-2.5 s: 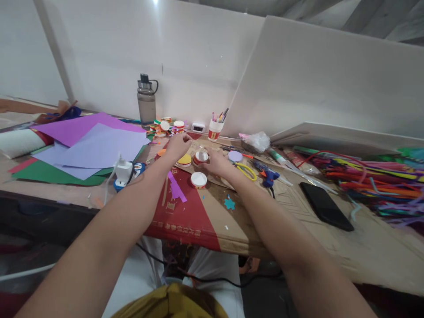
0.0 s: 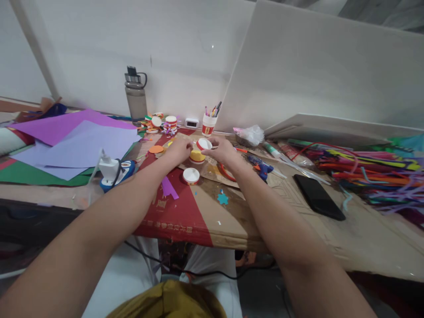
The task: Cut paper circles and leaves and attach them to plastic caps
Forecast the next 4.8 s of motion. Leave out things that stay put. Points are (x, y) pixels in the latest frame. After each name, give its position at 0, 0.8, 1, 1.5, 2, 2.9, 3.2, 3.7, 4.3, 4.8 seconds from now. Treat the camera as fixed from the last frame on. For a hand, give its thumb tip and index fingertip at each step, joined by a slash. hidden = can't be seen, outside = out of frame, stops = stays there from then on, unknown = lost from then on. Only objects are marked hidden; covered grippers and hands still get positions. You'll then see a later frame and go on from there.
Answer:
white cap with red rim: (204, 145) (207, 170) (206, 170) (207, 170) (207, 170) (207, 170) (207, 170) (207, 170) (207, 170) (205, 166)
cap with lavender paper circle: hidden hidden hidden (195, 138) (196, 135) (196, 132) (198, 134) (200, 139) (188, 136) (181, 143)
yellow paper cutout: (169, 144) (178, 150) (178, 152) hidden hidden hidden hidden hidden hidden hidden
left hand: (189, 148)/(192, 149) (179, 160)/(179, 146) (177, 162)/(180, 148) (199, 148)/(201, 132) (199, 145)/(200, 131) (196, 129)/(201, 129) (202, 140)/(204, 133) (205, 143)/(205, 130) (188, 134)/(184, 133) (180, 142)/(180, 138)
right hand: (201, 152)/(203, 145) (211, 178)/(206, 166) (210, 180)/(203, 165) (201, 139)/(198, 143) (201, 144)/(200, 143) (208, 143)/(207, 144) (207, 137)/(206, 143) (202, 138)/(201, 140) (204, 161)/(205, 153) (206, 174)/(202, 163)

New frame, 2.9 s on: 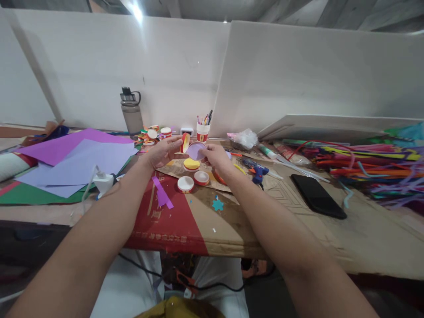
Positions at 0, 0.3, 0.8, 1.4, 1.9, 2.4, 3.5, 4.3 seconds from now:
white cap with red rim: (185, 185) (185, 185) (185, 185) (185, 185) (185, 185) (175, 192) stops
white cap with red rim: (201, 178) (201, 178) (201, 178) (201, 178) (200, 174) (190, 184) stops
cap with yellow paper top: (191, 164) (191, 164) (191, 164) (191, 164) (191, 164) (191, 164) (182, 159) (191, 160)
cap with lavender paper circle: (185, 143) (189, 145) (191, 148) (180, 147) (175, 153) (175, 148) (158, 126) hidden
yellow paper cutout: hidden hidden hidden hidden hidden hidden (169, 155) (183, 159)
left hand: (185, 140)/(191, 139) (192, 150)/(195, 143) (196, 153)/(197, 140) (181, 145)/(177, 144) (174, 152)/(174, 149) (175, 146)/(171, 144) (152, 127)/(153, 125) (177, 153)/(182, 148)
right hand: (201, 152)/(200, 153) (200, 146)/(198, 152) (195, 148)/(193, 149) (198, 170)/(199, 161) (201, 182)/(197, 171) (194, 194)/(183, 179) (191, 166)/(188, 159) (194, 161)/(196, 156)

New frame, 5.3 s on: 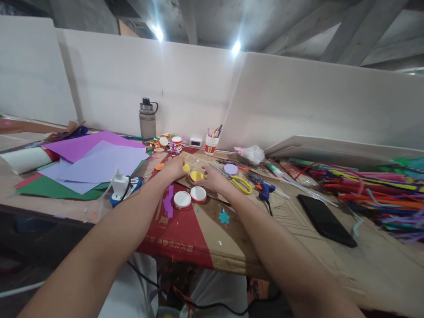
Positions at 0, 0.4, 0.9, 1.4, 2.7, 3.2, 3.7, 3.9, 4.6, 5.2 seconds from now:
red and yellow handled scissors: (233, 179) (233, 179) (233, 179) (233, 179) (233, 179) (233, 179) (229, 172) (227, 170) (220, 182) (217, 182)
cap with yellow paper top: (197, 176) (198, 175) (198, 175) (203, 163) (204, 167) (202, 180) stops
left hand: (188, 173)/(184, 165) (185, 174)/(182, 166) (190, 162)/(193, 161) (194, 150)/(198, 160) (184, 147)/(193, 147) (183, 146)/(192, 148) (181, 145)/(190, 147) (182, 146)/(191, 146) (185, 146)/(193, 143) (189, 146)/(196, 144)
right hand: (194, 183)/(201, 167) (194, 183)/(198, 171) (196, 182)/(199, 168) (200, 168)/(207, 153) (201, 170)/(203, 162) (214, 162)/(216, 158) unknown

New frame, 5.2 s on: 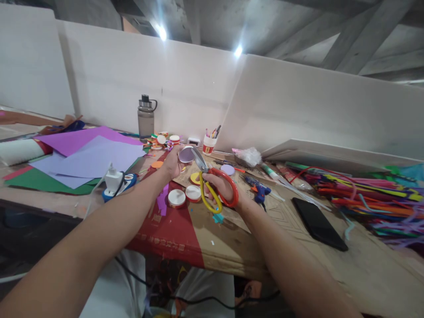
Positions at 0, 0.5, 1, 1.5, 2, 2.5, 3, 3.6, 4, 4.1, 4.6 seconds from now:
red and yellow handled scissors: (209, 178) (210, 177) (209, 179) (210, 178) (209, 178) (217, 172) (217, 172) (211, 178) stops
left hand: (185, 144)/(193, 142) (184, 146)/(192, 145) (184, 145)/(192, 144) (184, 143)/(191, 144) (182, 142)/(191, 143) (198, 159)/(201, 162) (189, 145)/(194, 147) (183, 141)/(192, 142) (187, 144)/(195, 143) stops
right hand: (200, 175)/(201, 185) (200, 174)/(196, 181) (197, 178)/(204, 188) (199, 174)/(204, 184) (198, 174)/(205, 183) (209, 166)/(207, 173) (207, 166)/(211, 175) (201, 176)/(208, 185) stops

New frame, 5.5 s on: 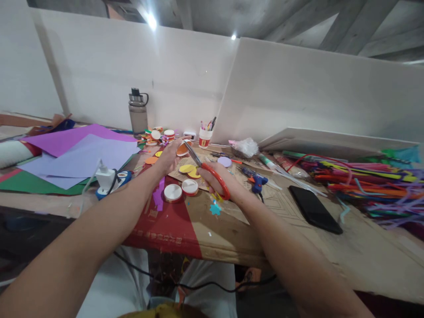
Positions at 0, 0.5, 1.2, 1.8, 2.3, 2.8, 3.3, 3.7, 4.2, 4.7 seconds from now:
red and yellow handled scissors: (205, 170) (205, 169) (215, 166) stops
left hand: (183, 139)/(191, 137) (183, 138)/(190, 138) (177, 134)/(186, 143) (178, 135)/(188, 145) (179, 137)/(187, 145) (180, 138)/(186, 146) (181, 139)/(186, 149) (182, 138)/(186, 149) (184, 139)/(188, 149) (183, 136)/(190, 147)
right hand: (198, 170)/(202, 177) (194, 171)/(198, 174) (213, 165)/(209, 158) (212, 167)/(208, 159) (212, 168)/(208, 160) (212, 169)/(207, 162) (212, 168)/(208, 162) (213, 169)/(208, 162) (212, 170)/(206, 163) (213, 168)/(207, 159)

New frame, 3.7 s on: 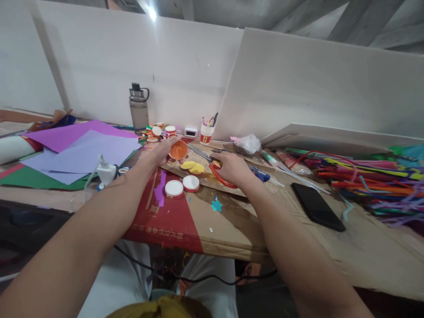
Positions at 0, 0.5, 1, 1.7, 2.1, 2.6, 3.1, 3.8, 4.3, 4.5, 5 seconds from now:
red and yellow handled scissors: (213, 163) (213, 164) (214, 163) (214, 164) (214, 163) (213, 164) (213, 164) (214, 164) (215, 163) (219, 162) (215, 154)
cap with orange paper circle: (178, 149) (179, 151) (181, 150) (182, 150) (181, 150) (180, 150) (180, 150) (179, 152) (178, 150) (182, 149) (186, 142)
left hand: (183, 134)/(187, 145) (185, 135)/(189, 145) (184, 131)/(191, 143) (181, 130)/(190, 142) (182, 130)/(190, 142) (183, 131)/(191, 142) (182, 132)/(189, 144) (180, 133)/(186, 145) (179, 132)/(187, 149) (179, 131)/(192, 143) (184, 136)/(191, 131)

